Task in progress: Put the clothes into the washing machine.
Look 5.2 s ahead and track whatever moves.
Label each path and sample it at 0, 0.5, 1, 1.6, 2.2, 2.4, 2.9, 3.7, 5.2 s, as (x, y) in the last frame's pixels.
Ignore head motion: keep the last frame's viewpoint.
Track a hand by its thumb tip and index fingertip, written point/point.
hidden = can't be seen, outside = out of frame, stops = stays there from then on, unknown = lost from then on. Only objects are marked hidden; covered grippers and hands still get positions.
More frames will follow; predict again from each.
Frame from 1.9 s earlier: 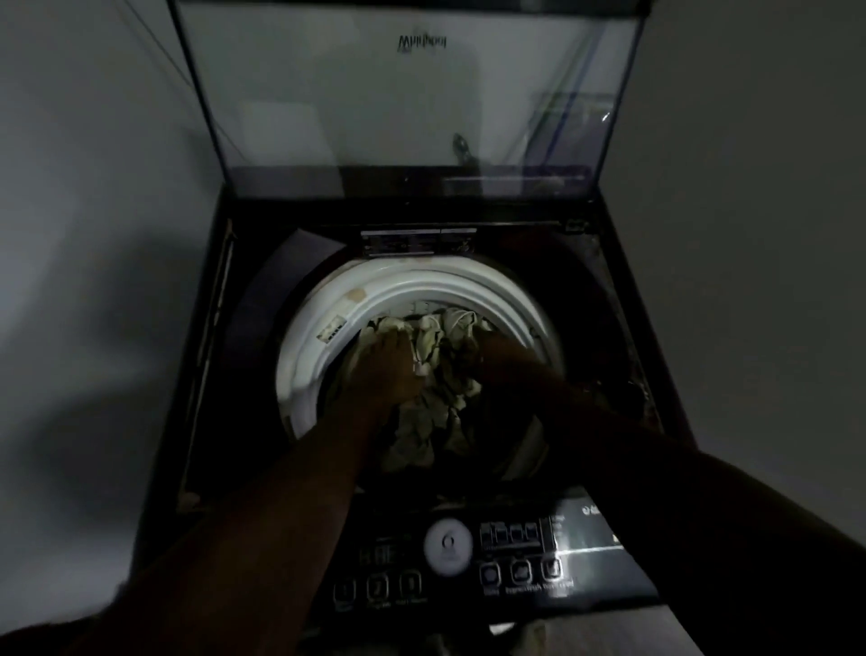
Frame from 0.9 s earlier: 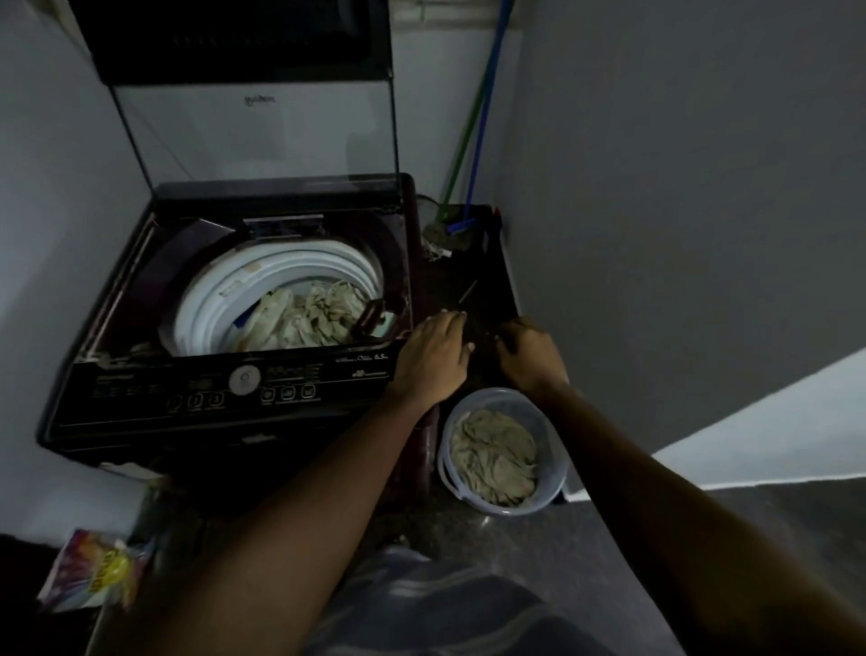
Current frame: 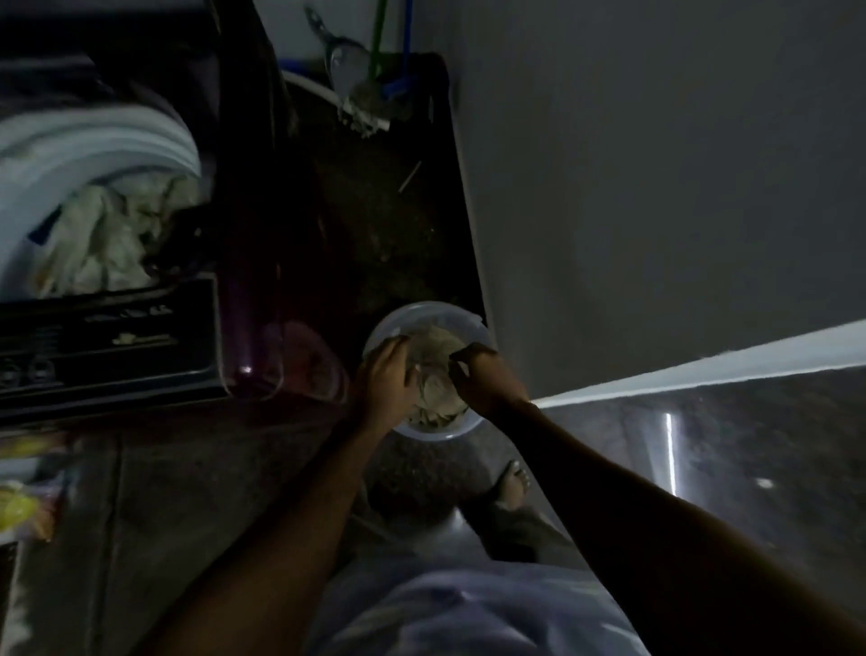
beige cloth: (433, 379) (433, 379) (428, 369) (468, 353) (433, 371) (438, 349) (462, 317) (472, 289) (431, 250)
left hand: (416, 365)/(408, 345) (422, 395)/(419, 386) (416, 392)/(417, 375) (454, 340)/(439, 332) (458, 147)/(478, 156) (483, 145)/(496, 142) (407, 233)/(415, 248) (477, 219)/(454, 174) outside
right hand: (452, 363)/(450, 360) (440, 384)/(439, 375) (456, 374)/(449, 365) (502, 265)/(502, 278) (448, 311)/(474, 307) (458, 271)/(447, 286) (532, 111)/(541, 143) (573, 63)/(546, 34) (407, 208)/(458, 104)

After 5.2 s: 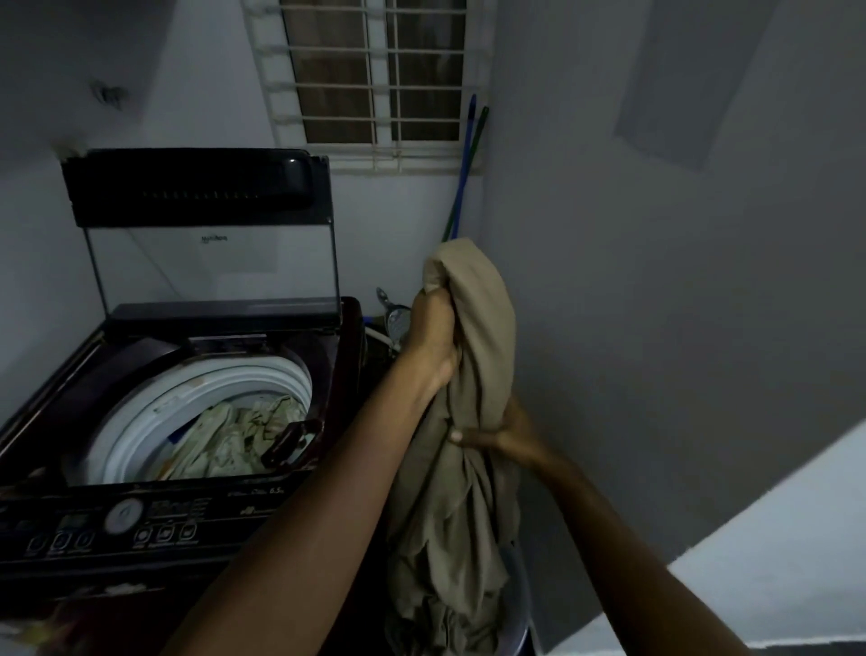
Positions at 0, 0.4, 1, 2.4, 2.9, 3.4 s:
beige cloth: (460, 453) (498, 460) (495, 481) (495, 428) (456, 418) (432, 400)
left hand: (452, 277)/(479, 285) (407, 345)/(394, 323) (465, 330)/(401, 311) (469, 377)/(415, 300) (447, 338)/(425, 312) (422, 291)/(415, 286)
right hand: (448, 428)/(476, 374) (556, 379)/(552, 372) (520, 391)/(533, 388) (481, 303)/(473, 294) (482, 357)/(469, 305) (448, 404)/(467, 378)

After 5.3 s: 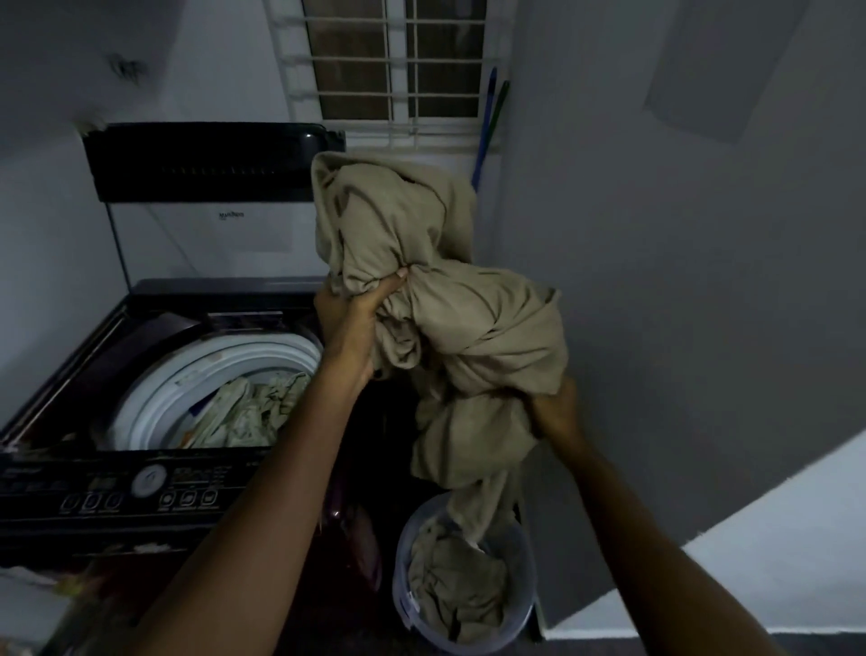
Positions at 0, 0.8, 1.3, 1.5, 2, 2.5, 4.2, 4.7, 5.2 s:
beige cloth: (447, 318) (447, 342) (457, 333) (452, 341) (375, 290) (279, 283) (228, 407) (225, 420) (221, 433)
left hand: (409, 275)/(382, 260) (441, 329)/(372, 284) (451, 306)/(405, 279) (416, 294)/(397, 280) (328, 263)/(316, 260) (272, 279)/(255, 262) (202, 432)/(208, 423) unknown
right hand: (521, 375)/(527, 364) (488, 319)/(480, 297) (511, 271)/(468, 279) (472, 288)/(442, 267) (418, 384)/(453, 340) (365, 264)/(357, 246) unknown

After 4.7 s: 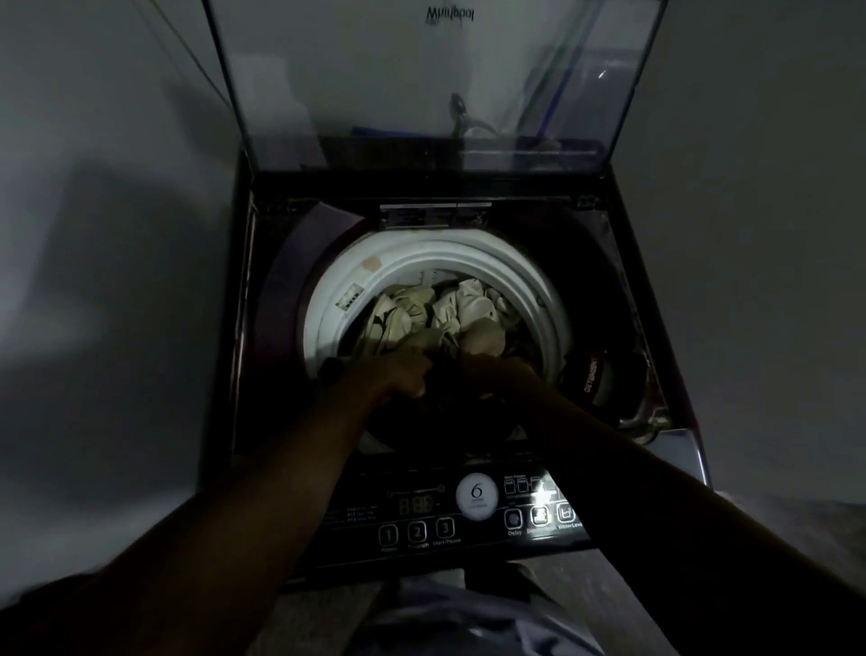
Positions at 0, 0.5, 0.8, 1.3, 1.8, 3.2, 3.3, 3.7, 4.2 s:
beige cloth: (445, 367) (445, 384) (476, 405) stops
beige cloth: (593, 465) (593, 465) (593, 465) (593, 465) (593, 465) (590, 454) (599, 455) (715, 481) outside

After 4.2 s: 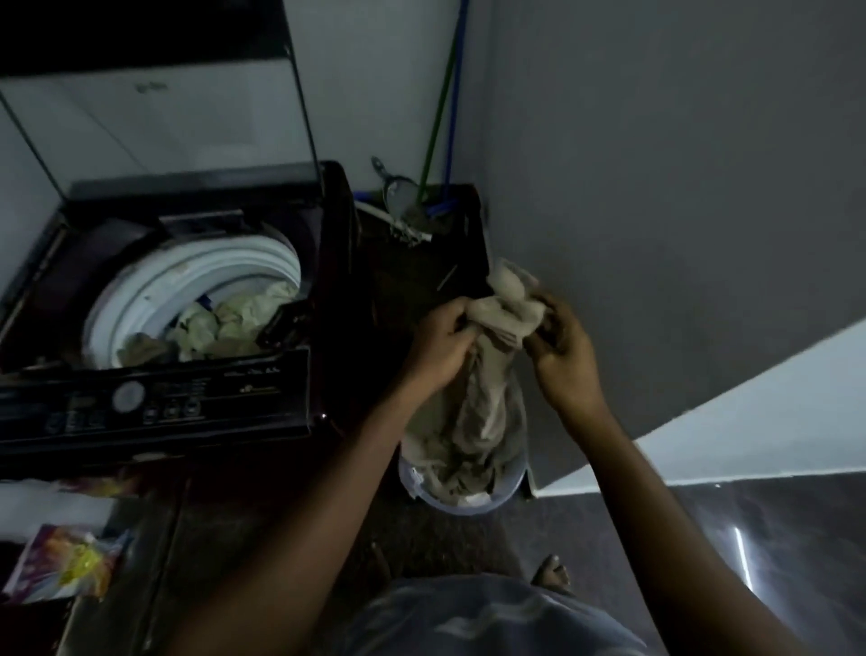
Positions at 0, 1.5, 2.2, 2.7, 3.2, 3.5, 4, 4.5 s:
beige cloth: (476, 392) (449, 314) (451, 343) (422, 286) (479, 330) (462, 332) (438, 270) (502, 297)
left hand: (478, 324)/(487, 315) (434, 142)/(413, 123) (440, 229)/(430, 216) (373, 108)/(399, 111) (455, 271)/(402, 208) (468, 256)/(423, 208) (448, 145)/(439, 135) (441, 211)/(379, 162)
right hand: (520, 326)/(523, 296) (469, 305)/(473, 290) (442, 186)/(430, 157) (443, 292)/(449, 266) (497, 192)/(498, 181) (440, 240)/(413, 167) (419, 332)/(455, 247) (548, 201)/(555, 198)

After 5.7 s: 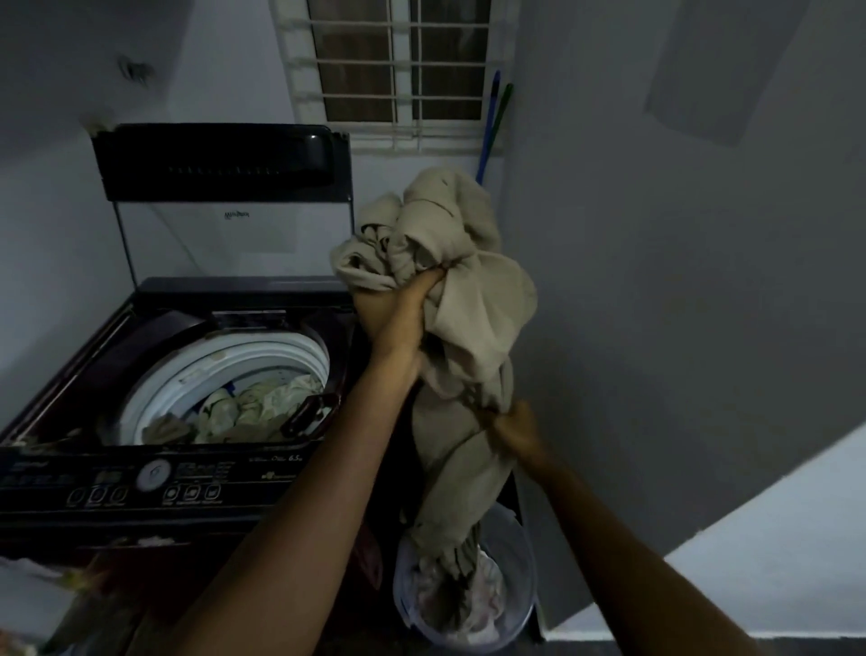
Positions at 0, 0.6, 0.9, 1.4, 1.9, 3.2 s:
beige cloth: (453, 338) (486, 370) (468, 363) (444, 328) (436, 356) (455, 342)
left hand: (439, 251)/(426, 266) (458, 316)/(398, 279) (487, 319)/(443, 286) (412, 280)/(425, 285) (386, 294)/(343, 273) (418, 290)/(431, 296)
right hand: (480, 408)/(479, 409) (496, 281)/(492, 269) (536, 238)/(477, 261) (494, 302)/(501, 276) (552, 376)/(541, 365) (468, 297)/(456, 261)

